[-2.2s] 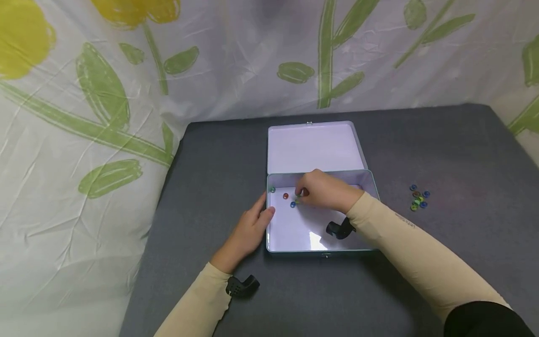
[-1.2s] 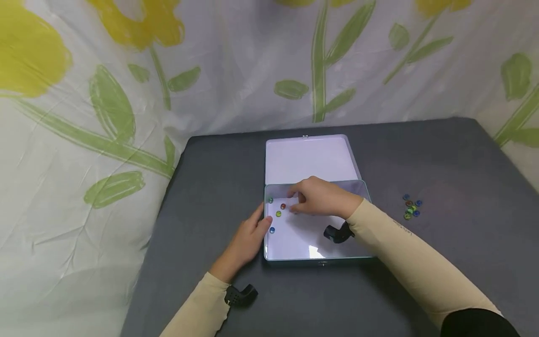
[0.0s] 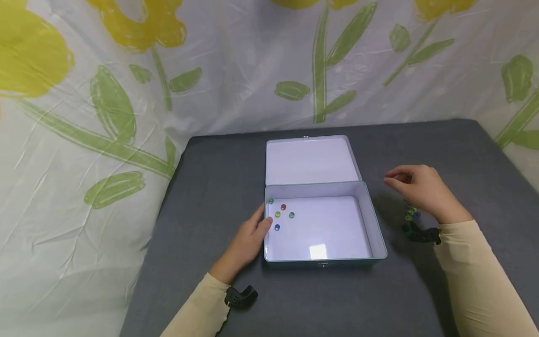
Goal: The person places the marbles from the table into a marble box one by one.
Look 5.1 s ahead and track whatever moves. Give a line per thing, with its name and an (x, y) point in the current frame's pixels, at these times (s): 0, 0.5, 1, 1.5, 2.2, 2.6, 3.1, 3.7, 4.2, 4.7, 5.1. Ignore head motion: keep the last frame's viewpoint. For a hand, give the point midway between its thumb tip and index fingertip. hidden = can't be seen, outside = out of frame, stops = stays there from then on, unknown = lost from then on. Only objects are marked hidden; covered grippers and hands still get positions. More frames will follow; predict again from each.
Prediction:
blue glass marble: hidden hidden (403, 198) (394, 187) (362, 171) (337, 168) (304, 174) (290, 186) (292, 201) (295, 209) (296, 211)
right hand: (378, 179) (398, 191) (398, 196) (385, 188) (355, 175) (332, 173) (300, 177) (285, 191) (287, 206) (292, 210) (292, 212)

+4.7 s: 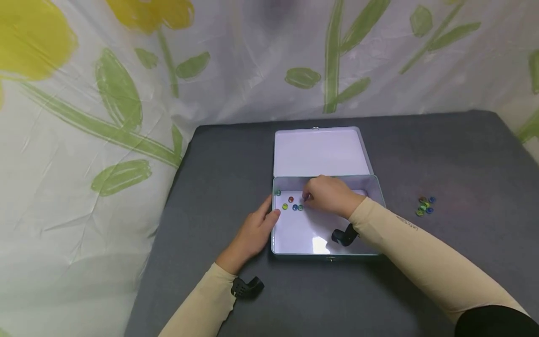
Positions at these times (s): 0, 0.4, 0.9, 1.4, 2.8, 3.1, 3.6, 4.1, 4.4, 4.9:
blue glass marble: (432, 199) (432, 199) (432, 199) hidden (432, 201) (432, 200) (429, 189) (404, 177) (379, 169) (345, 167)
right hand: (299, 202) (299, 205) (302, 200) (337, 185) (430, 199) (430, 198) (424, 189) (398, 178) (375, 171) (341, 168)

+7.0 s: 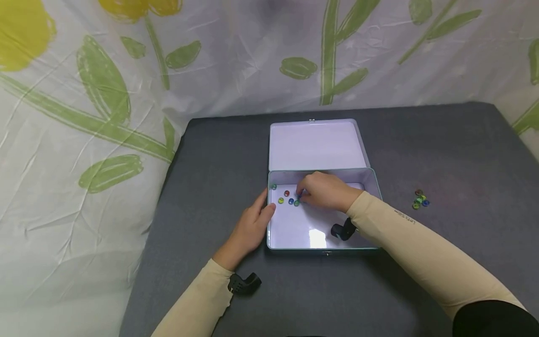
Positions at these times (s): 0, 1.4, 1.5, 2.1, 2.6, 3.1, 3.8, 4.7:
reddish-brown glass marble: (419, 192) (419, 192) (419, 192) (419, 192) (419, 192) (417, 191) (416, 189) (388, 171)
right hand: (294, 198) (337, 172) (347, 169) (395, 167) (407, 181) (410, 190) (412, 190) (382, 174)

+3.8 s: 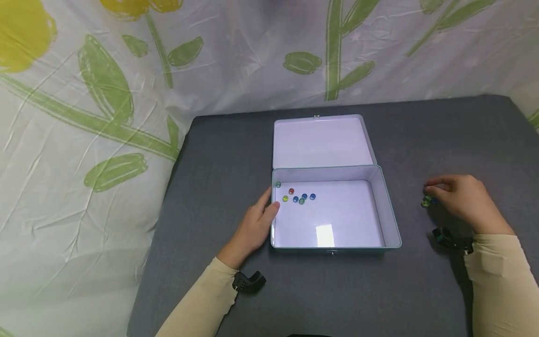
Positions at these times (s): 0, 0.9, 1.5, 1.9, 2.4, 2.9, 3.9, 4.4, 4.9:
reddish-brown glass marble: (425, 186) (396, 168) (346, 159) (312, 164) (301, 182) (305, 191) (307, 193) stops
right hand: (421, 187) (389, 171) (341, 162) (309, 167) (298, 185) (301, 193) (301, 192) (302, 187) (317, 170)

